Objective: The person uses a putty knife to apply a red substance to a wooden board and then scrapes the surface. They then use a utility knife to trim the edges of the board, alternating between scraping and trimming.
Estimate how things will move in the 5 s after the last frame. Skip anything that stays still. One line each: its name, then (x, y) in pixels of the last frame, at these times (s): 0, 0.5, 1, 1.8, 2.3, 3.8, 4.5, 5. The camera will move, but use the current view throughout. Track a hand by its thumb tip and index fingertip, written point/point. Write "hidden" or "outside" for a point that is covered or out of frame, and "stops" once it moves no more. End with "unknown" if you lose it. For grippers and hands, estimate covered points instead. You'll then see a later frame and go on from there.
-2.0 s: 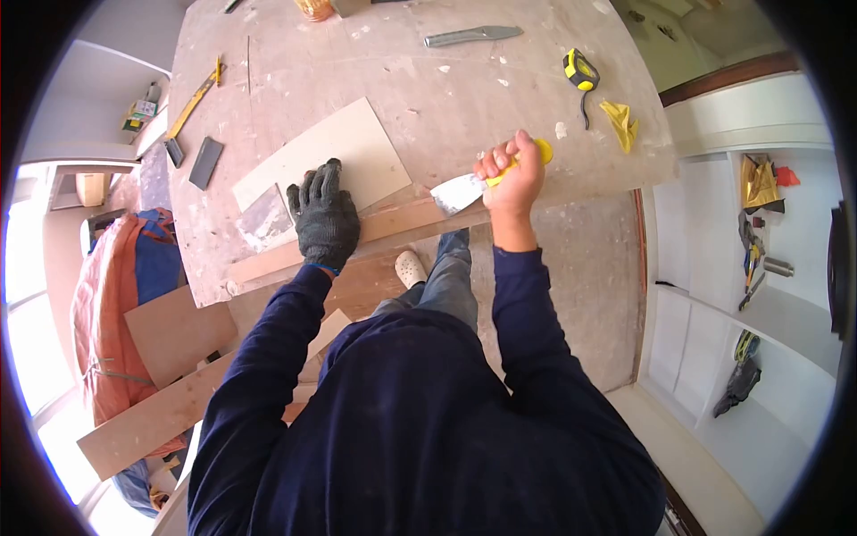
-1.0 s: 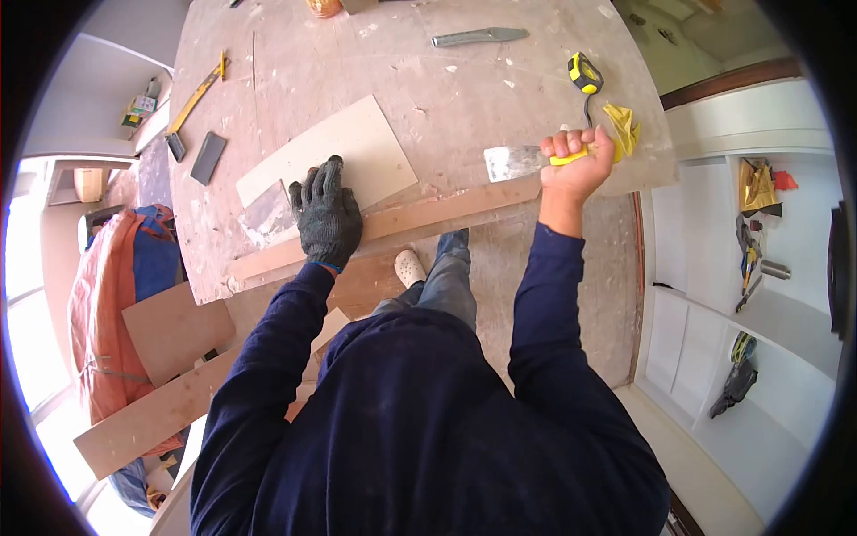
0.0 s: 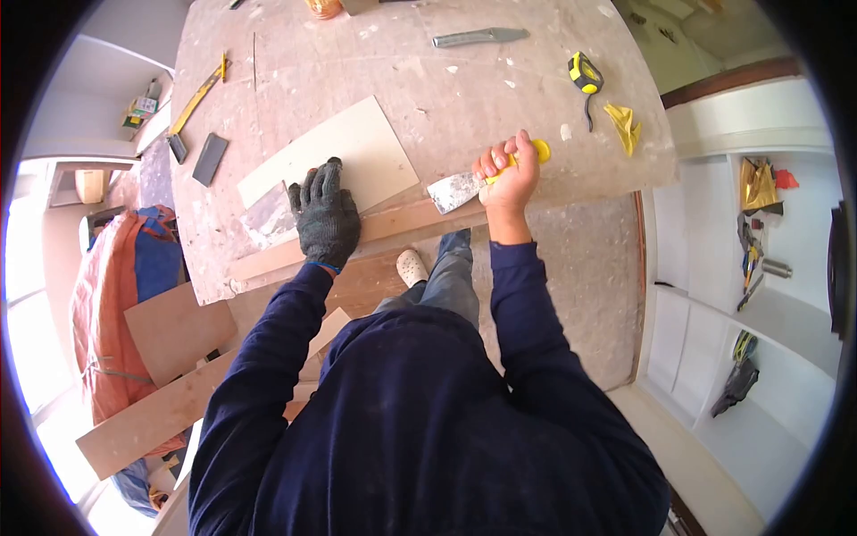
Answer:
yellow-handled putty knife: (486, 178) (531, 170) (488, 181) (485, 179) (487, 181) (529, 168) (506, 158) (471, 169)
right hand: (526, 132)/(514, 152) (595, 149)/(569, 157) (544, 151)/(520, 159) (542, 147)/(515, 156) (553, 149)/(516, 158) (606, 155)/(562, 154) (581, 131)/(539, 140) (524, 124)/(486, 142)

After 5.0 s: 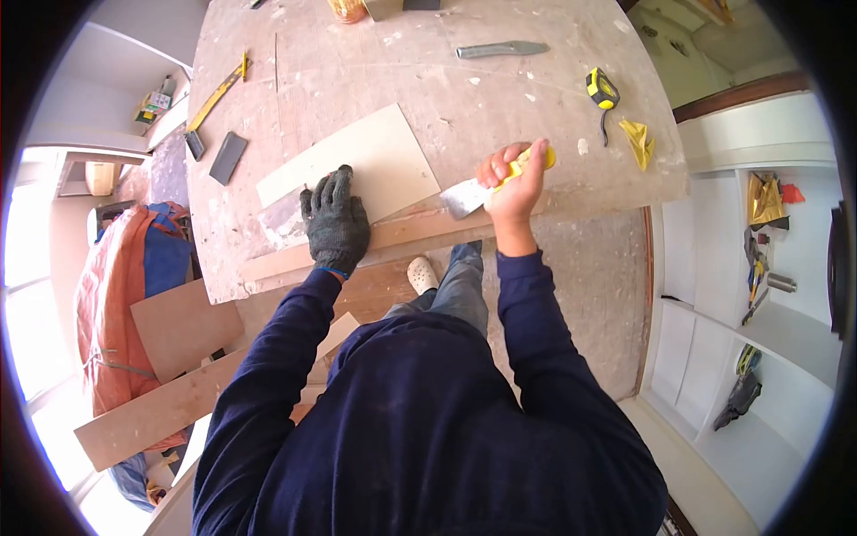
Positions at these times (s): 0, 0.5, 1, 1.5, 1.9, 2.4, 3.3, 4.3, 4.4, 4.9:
yellow-handled putty knife: (495, 181) (539, 177) (491, 195) (486, 195) (490, 190) (584, 181) (586, 188) (535, 196) (563, 186) (531, 193)
long narrow wooden board: (409, 230) (409, 230) (408, 228) (407, 230) (414, 229) (455, 227) hidden (433, 230) stops
right hand: (548, 139)/(511, 155) (609, 152)/(569, 160) (553, 156)/(519, 166) (547, 156)/(508, 169) (552, 153)/(515, 165) (625, 153)/(606, 158) (643, 171)/(613, 172) (595, 166)/(558, 175) (629, 170)/(593, 170) (586, 163)/(550, 168)

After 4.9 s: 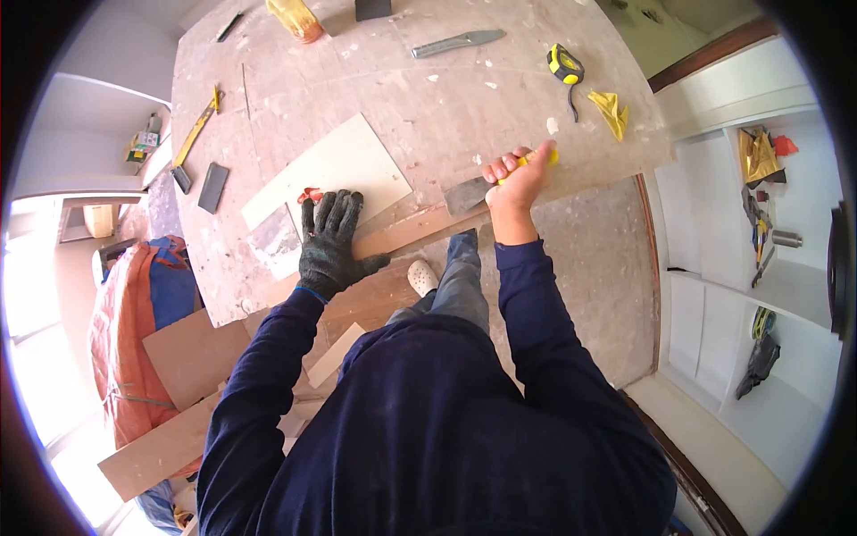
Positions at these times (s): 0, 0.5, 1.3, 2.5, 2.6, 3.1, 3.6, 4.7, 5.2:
yellow-handled putty knife: (498, 180) (531, 169) (556, 166) (489, 185) (498, 176) (478, 181) (553, 148) (486, 169) (569, 152)
right hand: (551, 140)/(514, 151) (600, 152)/(558, 154) (615, 157)/(571, 154) (554, 161)/(515, 164) (564, 163)/(527, 161) (538, 142)/(495, 159) (635, 142)/(582, 134) (548, 135)/(501, 146) (645, 147)/(593, 137)

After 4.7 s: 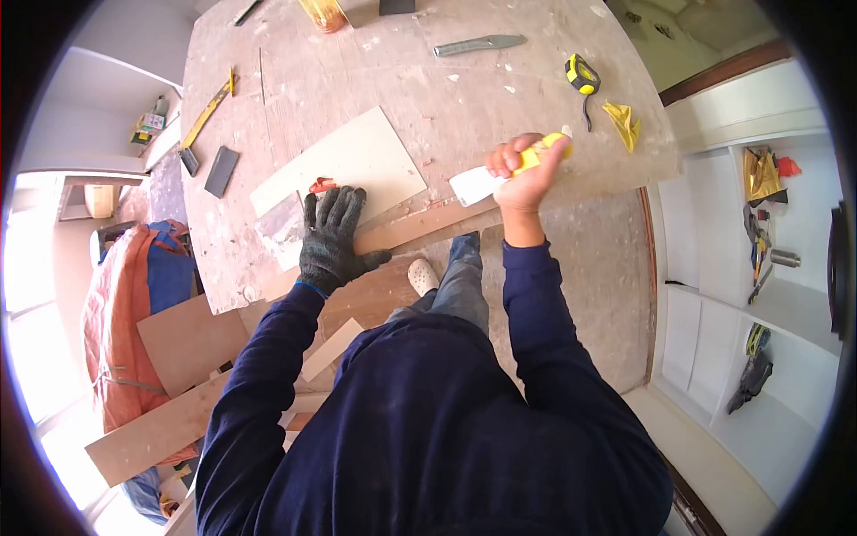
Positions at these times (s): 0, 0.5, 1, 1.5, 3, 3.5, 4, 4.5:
yellow-handled putty knife: (506, 170) (586, 159) (545, 171) (522, 173) (520, 175) (443, 168) (458, 225) (419, 255)
long narrow wooden board: (411, 226) (410, 227) (409, 227) (406, 227) (371, 244) (359, 252) (376, 238) (383, 233)
left hand: (386, 255)/(359, 192) (386, 256)/(360, 193) (386, 255)/(357, 192) (384, 255)/(358, 193) (368, 249)/(336, 197) (325, 217)/(285, 199) (300, 232)/(264, 252) (297, 250)/(265, 247)
right hand: (569, 142)/(522, 149) (659, 160)/(610, 146) (609, 156)/(564, 155) (590, 155)/(541, 158) (567, 134)/(533, 145) (409, 168)/(414, 157) (449, 251)/(448, 224) (425, 310)/(419, 266)

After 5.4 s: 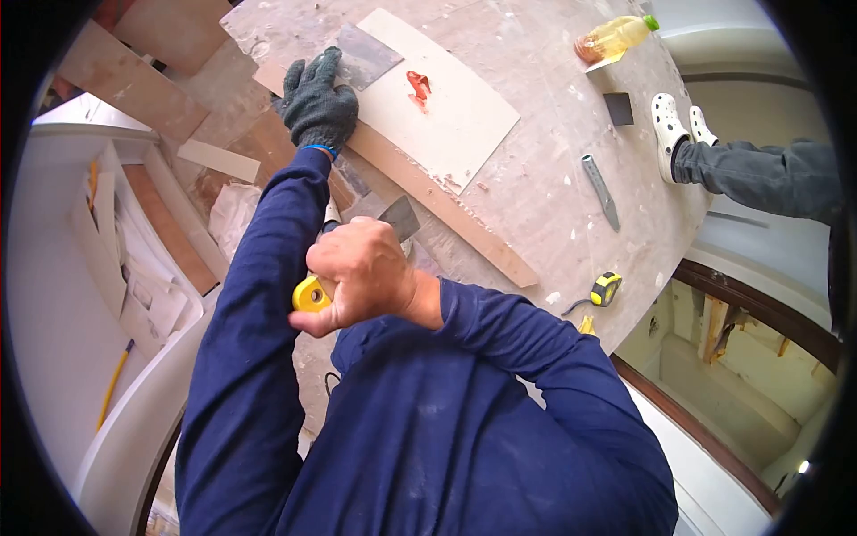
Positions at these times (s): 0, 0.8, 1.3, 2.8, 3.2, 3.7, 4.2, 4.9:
yellow-handled putty knife: (351, 259) (372, 252) (410, 208) (593, 271) (568, 228) (563, 212) (528, 152) (496, 145)
long narrow wooden board: (406, 174) (415, 166) (417, 153) (430, 165) (419, 160) (416, 136) (420, 141) (395, 159)
left hand: (339, 87)/(334, 52) (337, 85)/(330, 51) (339, 83)/(327, 51) (370, 149)/(344, 78) (355, 150)/(340, 104) (362, 122)/(333, 100) (399, 148)/(420, 121) (378, 168)/(401, 139)
right hand: (297, 313)/(340, 272) (315, 317)/(355, 268) (350, 249)/(390, 217) (635, 272)/(621, 259) (614, 230)/(595, 219) (597, 218)/(587, 212) (502, 126)/(514, 137) (474, 120)/(484, 134)

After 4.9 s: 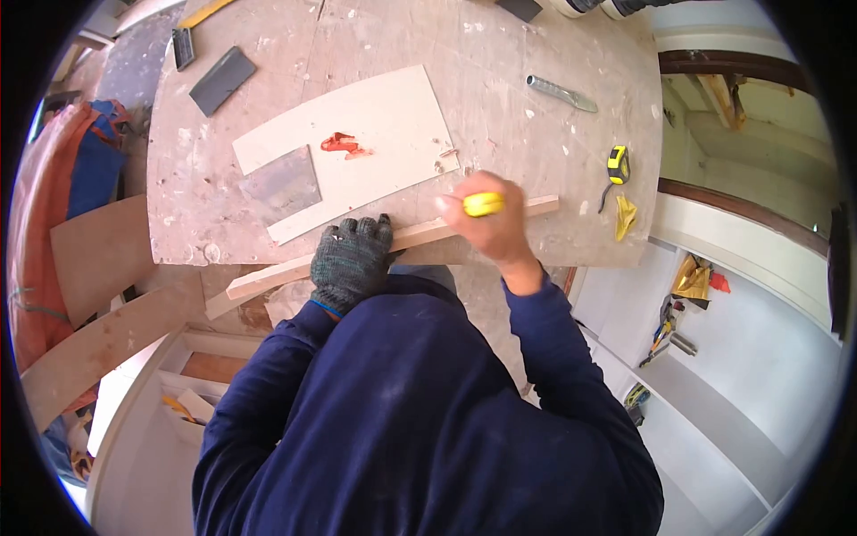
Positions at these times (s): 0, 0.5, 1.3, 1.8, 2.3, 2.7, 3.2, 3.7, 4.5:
yellow-handled putty knife: (475, 206) (473, 197) (482, 196) (508, 210) (474, 208) (495, 213) (484, 206) (474, 211) (463, 250)
long narrow wooden board: (398, 240) (394, 241) (394, 241) (394, 241) (393, 241) (394, 241) (394, 242) (394, 242) (378, 251)
right hand: (442, 200)/(458, 203) (442, 197)/(457, 200) (442, 185)/(457, 187) (461, 195)/(475, 201) (447, 199)/(464, 202) (466, 201)/(481, 208) (451, 197)/(465, 201) (436, 204)/(454, 205) (437, 263)/(442, 252)

